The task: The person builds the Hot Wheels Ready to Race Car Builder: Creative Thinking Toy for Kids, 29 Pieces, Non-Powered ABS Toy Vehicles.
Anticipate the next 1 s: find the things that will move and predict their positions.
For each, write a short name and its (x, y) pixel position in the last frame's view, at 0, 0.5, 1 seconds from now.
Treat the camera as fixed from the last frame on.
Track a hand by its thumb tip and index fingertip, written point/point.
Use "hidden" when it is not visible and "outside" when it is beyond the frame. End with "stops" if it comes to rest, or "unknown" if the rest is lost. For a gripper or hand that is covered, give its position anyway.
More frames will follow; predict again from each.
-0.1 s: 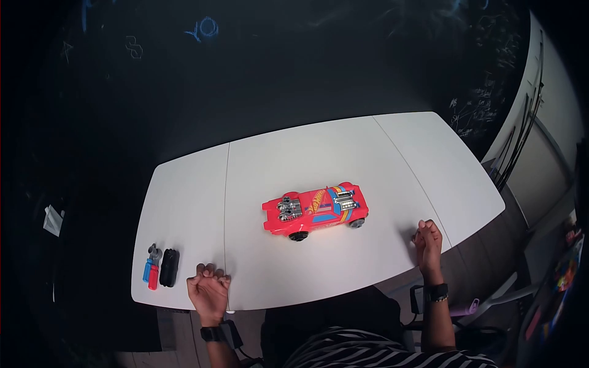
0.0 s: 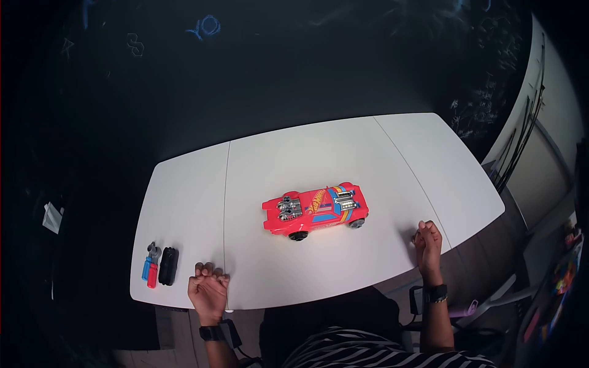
left hand: (197, 272)/(200, 272) (170, 270)/(155, 258) (173, 270)/(159, 255)

